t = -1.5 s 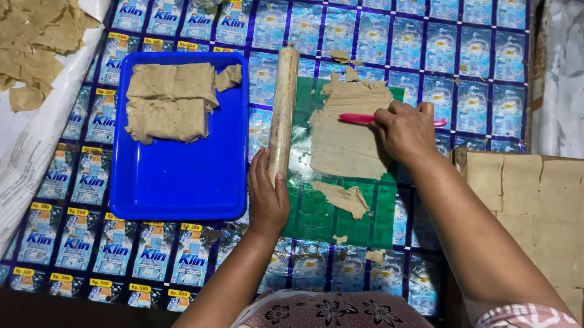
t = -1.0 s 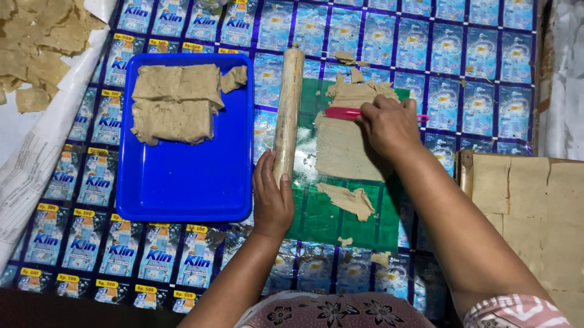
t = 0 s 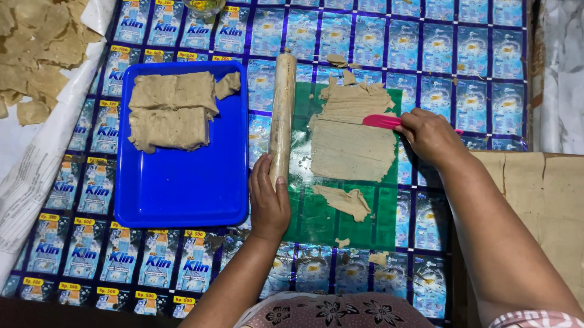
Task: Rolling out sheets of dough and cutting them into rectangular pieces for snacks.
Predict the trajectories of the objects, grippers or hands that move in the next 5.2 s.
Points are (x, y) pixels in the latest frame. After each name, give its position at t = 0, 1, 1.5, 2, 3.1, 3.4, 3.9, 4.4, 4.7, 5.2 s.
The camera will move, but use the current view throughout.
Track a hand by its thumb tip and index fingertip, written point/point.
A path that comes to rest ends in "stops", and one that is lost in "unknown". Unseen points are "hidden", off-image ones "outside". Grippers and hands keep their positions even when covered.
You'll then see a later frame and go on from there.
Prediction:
pink plastic spatula: (392, 123) (367, 111) (390, 193) (379, 200) (383, 157) (384, 143) (352, 220) (351, 201) (350, 200) (349, 191)
small crumpled dough scrap: (346, 201) (346, 201) (346, 201) (346, 201) (346, 201) (346, 201) (332, 204) (320, 216) stops
right hand: (397, 127)/(405, 126) (372, 112)/(380, 111) (387, 201)/(396, 204) (376, 210)/(386, 210) (378, 165)/(388, 166) (381, 151)/(390, 151) (361, 232)/(368, 226) (348, 211)/(359, 207) (346, 211)/(356, 207) (344, 201)/(356, 197)

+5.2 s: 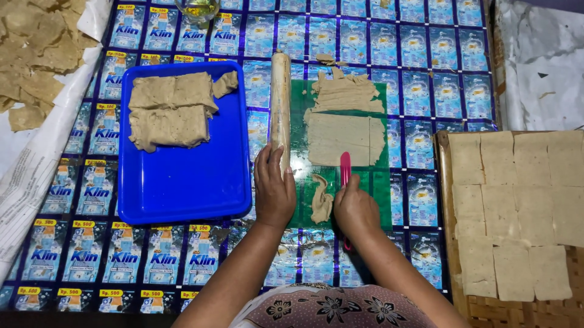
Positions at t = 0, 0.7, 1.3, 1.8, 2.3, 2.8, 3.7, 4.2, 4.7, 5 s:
pink plastic spatula: (346, 178) (345, 152) (347, 132) (392, 189) (393, 103) (385, 132) (398, 109) (379, 132) (358, 159) (386, 158)
rectangular dough piece: hidden hidden hidden (352, 145) (352, 145) (352, 145) (352, 145) (354, 145) (340, 163) (339, 160)
narrow dough strip: (377, 140) (377, 140) (377, 140) (377, 140) (377, 140) (377, 138) (378, 106) hidden hidden hidden
left hand: (289, 168)/(279, 147) (289, 167)/(280, 146) (289, 167)/(281, 146) (286, 170)/(278, 148) (286, 172)/(278, 152) (287, 173)/(281, 153) (286, 173)/(280, 153) (302, 168)/(298, 149) (311, 142)/(338, 144) (303, 146)/(333, 147)
right hand: (342, 187)/(353, 183) (342, 162)/(353, 159) (348, 140)/(358, 134) (401, 203)/(397, 183) (406, 109)/(396, 103) (374, 148)/(389, 136) (403, 113)/(405, 115) (383, 131)/(387, 136) (373, 171)/(366, 154) (391, 173)/(392, 153)

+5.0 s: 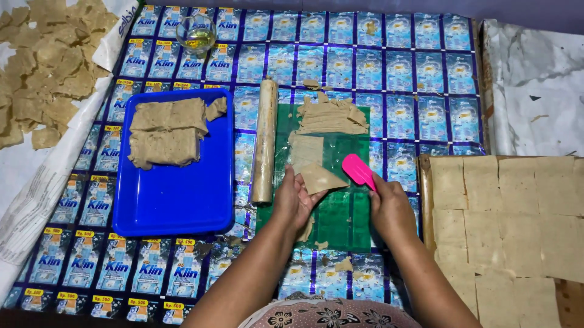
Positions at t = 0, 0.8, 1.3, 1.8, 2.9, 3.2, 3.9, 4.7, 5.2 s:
pink plastic spatula: (366, 178) (384, 177) (384, 177) (384, 177) (384, 177) (384, 177) (379, 180) (327, 209) (363, 194)
rectangular dough piece: (322, 179) (378, 231) (559, 230) outside outside outside outside hidden hidden
small crumpled dough scrap: (307, 229) (307, 229) (307, 229) (307, 229) (307, 229) (307, 229) (307, 229) (313, 232) (328, 225)
left hand: (286, 165)/(316, 166) (346, 185)/(367, 208) (375, 217)/(385, 215) (381, 221)/(388, 217) (377, 219)/(385, 214) (362, 202)/(378, 200) (310, 225)/(300, 203) (316, 242)/(311, 219) (324, 233)/(329, 217)
right hand: (371, 193)/(372, 173) (423, 227)/(400, 224) outside/(583, 234) outside outside (515, 255)/(512, 253) (392, 204)/(382, 184) (343, 217)/(336, 204) (366, 213)/(372, 208)

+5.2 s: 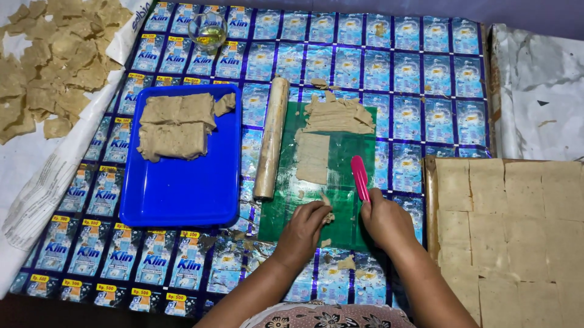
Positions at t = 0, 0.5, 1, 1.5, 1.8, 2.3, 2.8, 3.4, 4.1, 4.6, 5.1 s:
pink plastic spatula: (362, 185) (348, 198) (337, 148) (389, 117) (373, 110) (372, 126) (355, 132) (329, 136) (358, 125) (355, 151) (391, 132)
flattened dough sheet: (312, 158) (312, 158) (317, 137) (333, 123) (335, 124) (335, 127) (333, 128) (340, 129) (328, 127) (336, 136) (348, 129)
small crumpled dough scrap: (327, 215) (334, 216) (338, 195) (340, 149) (338, 153) hidden hidden hidden hidden hidden hidden
wide ragged dough offcut: (339, 117) (339, 117) (339, 117) (339, 117) (350, 112) hidden hidden hidden hidden hidden hidden
left hand: (323, 222)/(328, 206) (334, 233)/(330, 211) (327, 211)/(334, 199) (317, 120)/(322, 107) (316, 111)/(319, 96) (317, 145)/(321, 127) (315, 144)/(320, 118) (316, 135)/(319, 121) (310, 118)/(305, 100) (333, 153)/(343, 123) (342, 140)/(357, 119)
right hand: (364, 204)/(370, 200) (366, 205)/(364, 197) (342, 156)/(340, 146) (395, 124)/(404, 124) (380, 113)/(386, 110) (371, 143)/(379, 141) (350, 146)/(357, 148) (325, 153)/(333, 150) (347, 135)/(348, 134) (339, 172)/(355, 162) (376, 148)/(385, 147)

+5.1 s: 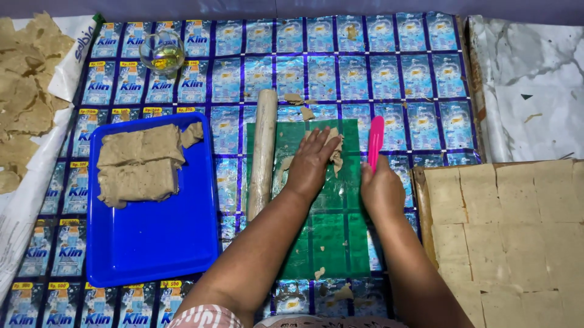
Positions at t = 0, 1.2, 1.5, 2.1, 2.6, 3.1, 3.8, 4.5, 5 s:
pink plastic spatula: (375, 149) (329, 261) stops
wooden rolling pin: (261, 155) (317, 134) (312, 137) (309, 134) (308, 164) (316, 161) (318, 160) (315, 129) (312, 158)
flattened dough sheet: (332, 151) (312, 147) (312, 147) (312, 147) (312, 147) (312, 147) (312, 147) (315, 158) (286, 175)
left hand: (328, 160)/(340, 138) (307, 146)/(306, 124) (286, 121)/(279, 98) (285, 111)/(277, 87) (283, 146)/(278, 126) (294, 143)/(282, 118) (294, 129)/(282, 106) (293, 158)/(283, 127) (302, 177)/(297, 145)
right hand: (363, 165)/(371, 163) (340, 112)/(350, 122) (338, 118)/(345, 125) (331, 120)/(345, 93) (331, 156)/(349, 129) (339, 144)/(351, 116) (340, 126)/(352, 98) (333, 171)/(336, 160) (347, 141)/(352, 131)

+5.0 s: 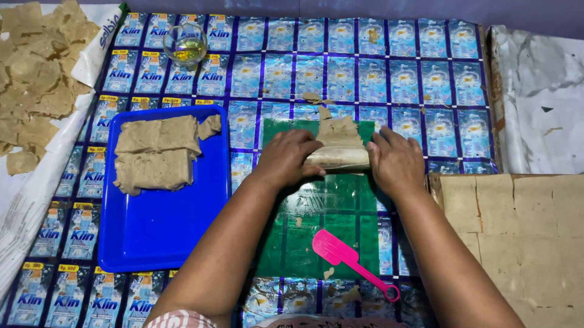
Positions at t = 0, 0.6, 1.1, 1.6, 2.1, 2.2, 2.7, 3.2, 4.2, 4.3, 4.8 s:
wooden rolling pin: (337, 159) (337, 157) (340, 173) (334, 151) (337, 178) (337, 183) (336, 157) (335, 165) (340, 178) stops
left hand: (323, 176)/(320, 146) (315, 132)/(310, 107) (313, 160)/(305, 134) (304, 118)/(289, 89) (310, 169)/(298, 146) (310, 183)/(299, 157) (304, 124)/(294, 98) (305, 152)/(297, 128) (307, 171)/(301, 149) (306, 173)/(301, 149) (316, 160)/(308, 140)
right hand: (370, 144)/(374, 134) (371, 139)/(376, 117) (366, 169)/(385, 143) (360, 118)/(371, 89) (361, 175)/(380, 147) (363, 187)/(381, 157) (362, 126)/(370, 104) (360, 149)/(370, 125) (204, 316)/(207, 304) (249, 242)/(255, 230) (363, 192)/(364, 163)

